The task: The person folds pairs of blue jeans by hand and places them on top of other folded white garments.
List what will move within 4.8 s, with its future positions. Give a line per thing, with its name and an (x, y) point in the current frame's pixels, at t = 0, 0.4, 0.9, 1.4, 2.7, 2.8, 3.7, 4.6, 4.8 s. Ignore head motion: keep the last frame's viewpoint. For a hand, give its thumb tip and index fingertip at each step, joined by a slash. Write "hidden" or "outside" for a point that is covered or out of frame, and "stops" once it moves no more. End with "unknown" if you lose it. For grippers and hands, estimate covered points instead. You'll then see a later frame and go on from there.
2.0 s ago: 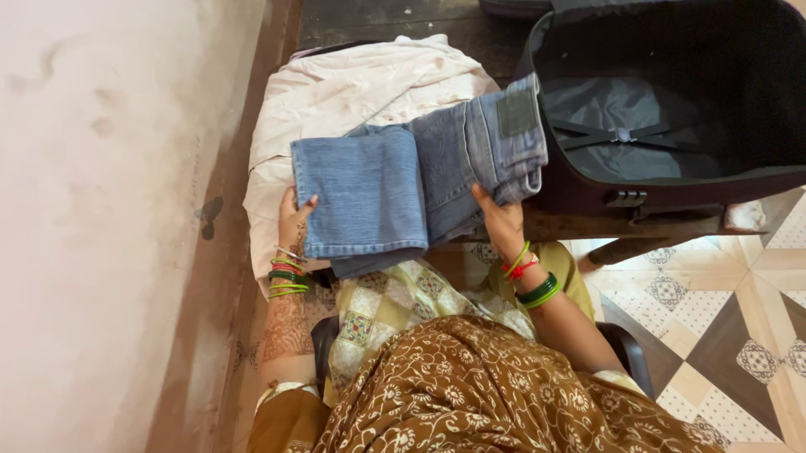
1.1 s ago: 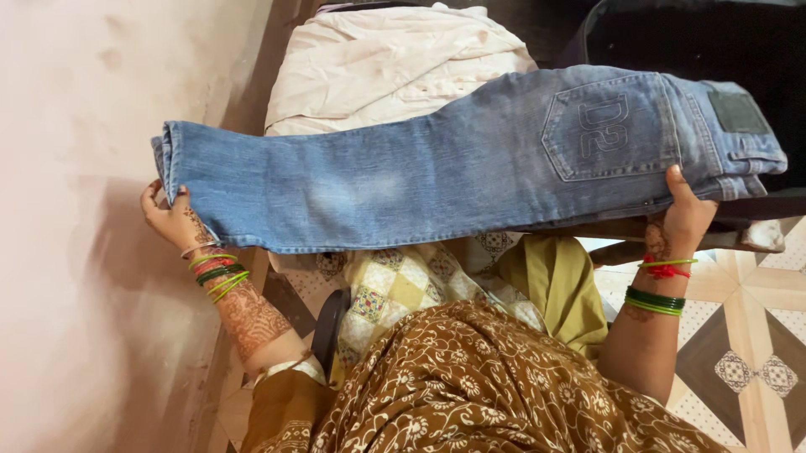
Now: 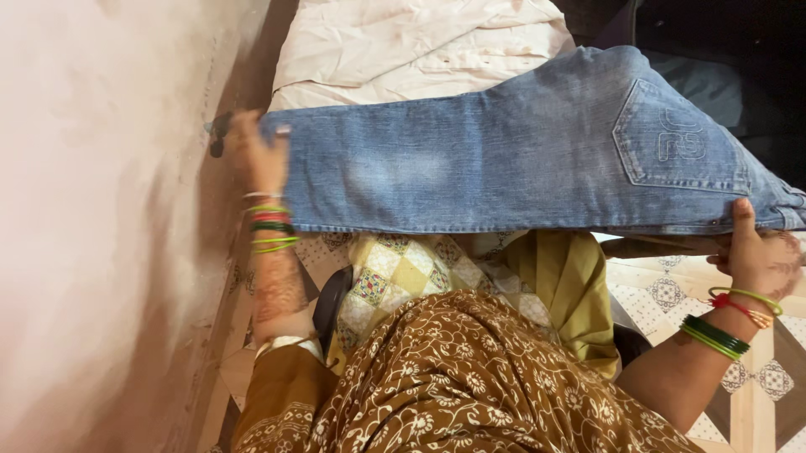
left hand: (287, 131)/(260, 114) (473, 218)/(478, 172) (397, 177)/(391, 139) (370, 161)/(347, 126) (393, 244)/(415, 201) (387, 236)/(405, 201) (314, 210)/(319, 204) (303, 201)/(306, 190) (295, 211)/(305, 197)
right hand: (742, 211)/(739, 236) (688, 212)/(710, 213) (621, 216)/(662, 188) (596, 228)/(639, 179) (580, 223)/(581, 199) (582, 220)/(582, 197) (611, 199)/(609, 192) (606, 196)/(614, 186) (628, 192)/(618, 187)

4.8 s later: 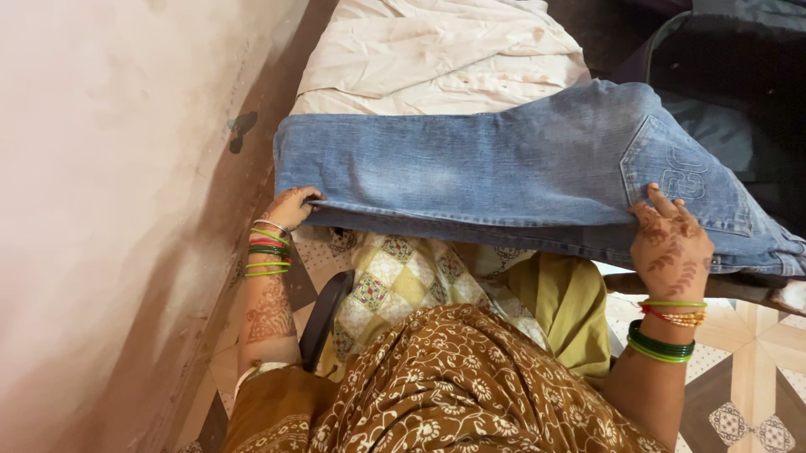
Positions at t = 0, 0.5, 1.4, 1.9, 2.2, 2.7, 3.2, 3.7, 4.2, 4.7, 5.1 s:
blue jeans: (509, 172) (516, 174) (520, 180) (514, 180) (518, 182) (517, 178) (508, 176) (510, 184) (511, 178) (518, 191) (508, 187)
left hand: (311, 206)/(322, 193) (292, 177)/(292, 169) (263, 166)/(258, 165) (253, 167)/(246, 177) (254, 175)/(259, 175) (219, 152)/(219, 146) (226, 195)/(231, 185) (222, 206)/(233, 192) (222, 176)/(215, 166) (251, 200)/(241, 178) (428, 276)/(436, 247)
right hand: (649, 218)/(638, 212) (667, 176)/(680, 171) (656, 169)/(658, 165) (650, 164)/(655, 163) (654, 165)/(660, 161) (654, 162)/(662, 156) (649, 161)/(668, 162) (768, 258)/(781, 245) outside (783, 269)/(796, 262) (770, 279)/(800, 255)

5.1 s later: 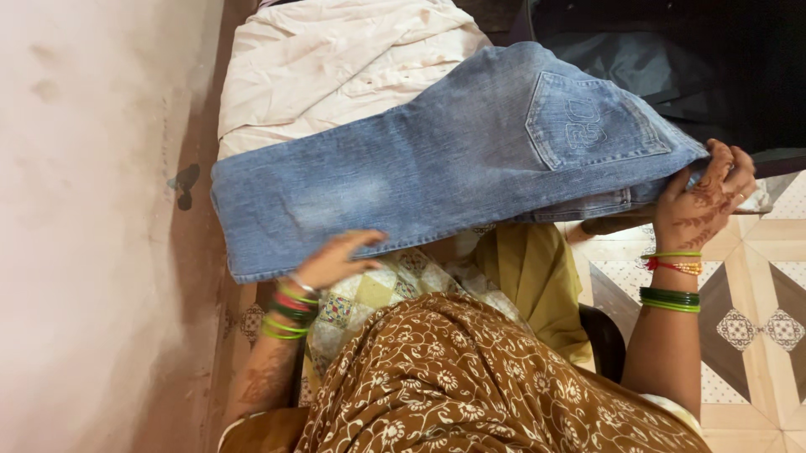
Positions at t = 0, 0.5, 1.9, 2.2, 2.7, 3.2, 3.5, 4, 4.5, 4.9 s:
blue jeans: (435, 164) (431, 166) (427, 157) (412, 170) (376, 233) (385, 153) (386, 158) (383, 153) (382, 149) (394, 145)
left hand: (380, 269)/(383, 240) (374, 245)/(385, 246) (267, 208)/(273, 216) (169, 207)/(188, 211) (70, 185)/(95, 209) (346, 187)/(324, 153) (348, 187)/(326, 153) (373, 202)/(372, 172) (357, 195)/(349, 193) (362, 193)/(349, 196)
right hand: (686, 182)/(703, 153) (679, 179)/(704, 162) (670, 199)/(683, 159) (729, 156)/(729, 144) (709, 138)/(758, 116) (583, 113)/(610, 91) (592, 117)/(610, 112) (602, 123)/(606, 118) (599, 116)/(600, 112) (602, 108)/(607, 110)

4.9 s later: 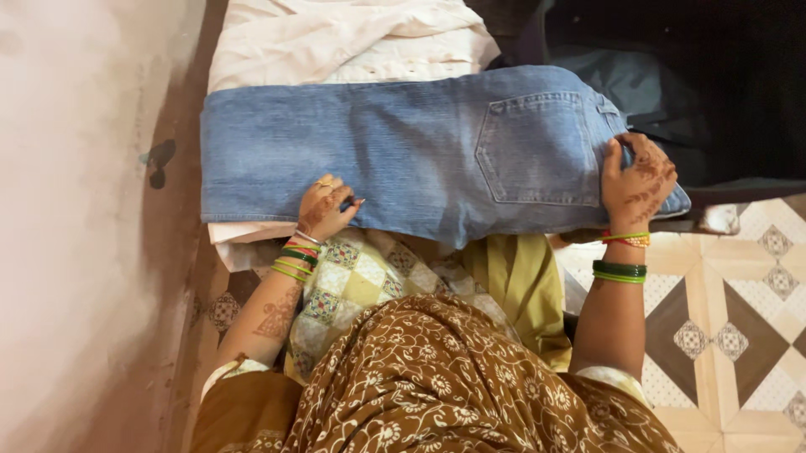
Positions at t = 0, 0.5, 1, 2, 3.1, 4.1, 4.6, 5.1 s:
blue jeans: (401, 156) (401, 159) (398, 165) (381, 170) (381, 170) (382, 177) (370, 186) (372, 228)
left hand: (361, 201)/(347, 203) (367, 207)/(358, 165) (369, 211)/(361, 168) (287, 166)/(294, 147) (299, 181)/(279, 152) (307, 184)/(289, 160) (308, 197)/(274, 157) (262, 164)/(271, 157)
right hand: (613, 144)/(617, 146) (648, 133)/(637, 138) (467, 115)/(473, 81) (427, 209)/(412, 207) (465, 223)/(439, 202) (495, 194)/(521, 161) (509, 221)/(518, 225) (527, 281)/(531, 283)

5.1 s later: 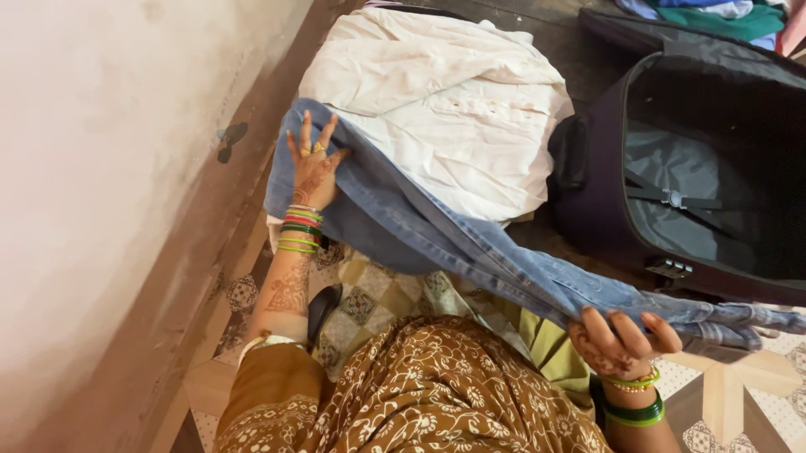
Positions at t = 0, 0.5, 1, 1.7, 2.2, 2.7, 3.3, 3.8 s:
blue jeans: (435, 234) (423, 245) (440, 228) (373, 229) (377, 185) stops
left hand: (344, 155)/(353, 151) (355, 169)/(363, 169) (275, 136)/(266, 131) (144, 154)/(138, 135) (262, 155)/(234, 132) (289, 160)/(258, 127) (265, 150)/(251, 132) (291, 163)/(263, 139)
right hand: (578, 317)/(582, 319) (574, 339)/(579, 332) (569, 310)/(568, 307) (537, 265)/(529, 269) (503, 168)/(521, 152) (506, 157)/(516, 135) stops

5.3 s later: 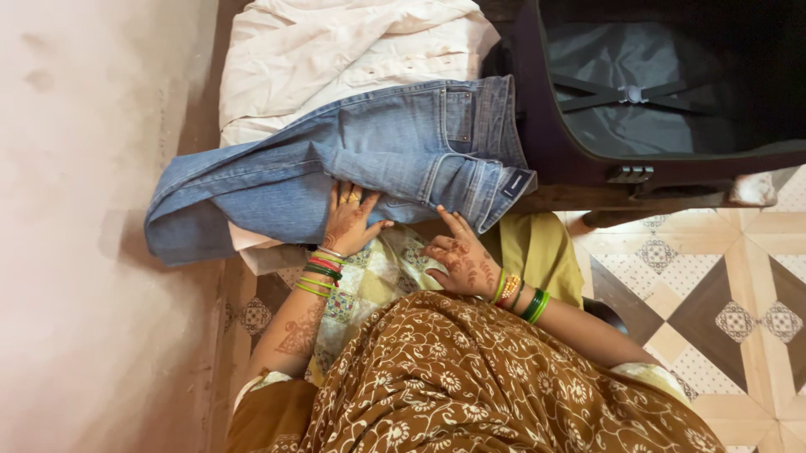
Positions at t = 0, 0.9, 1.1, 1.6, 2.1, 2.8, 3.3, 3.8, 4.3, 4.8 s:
blue jeans: (343, 161) (336, 168) (340, 170) (341, 183) (344, 178) (347, 187) (350, 205) (342, 208) (340, 213) (349, 212)
left hand: (392, 225)/(381, 187) (378, 197)/(355, 213) (378, 208)/(357, 224) (381, 252)/(360, 256) (373, 230)/(371, 247) (375, 237)/(375, 269) (267, 181)/(258, 162) (257, 198)/(229, 185) (239, 196)/(203, 188) (266, 199)/(217, 167)
right hand: (429, 272)/(423, 254) (495, 207)/(512, 178) (497, 208)/(508, 193) (491, 214)/(500, 206) (488, 232)/(497, 213) (491, 218)/(496, 208) (487, 212)/(496, 192) (479, 226)/(488, 187) (475, 229)/(488, 175) (487, 206)/(492, 161)

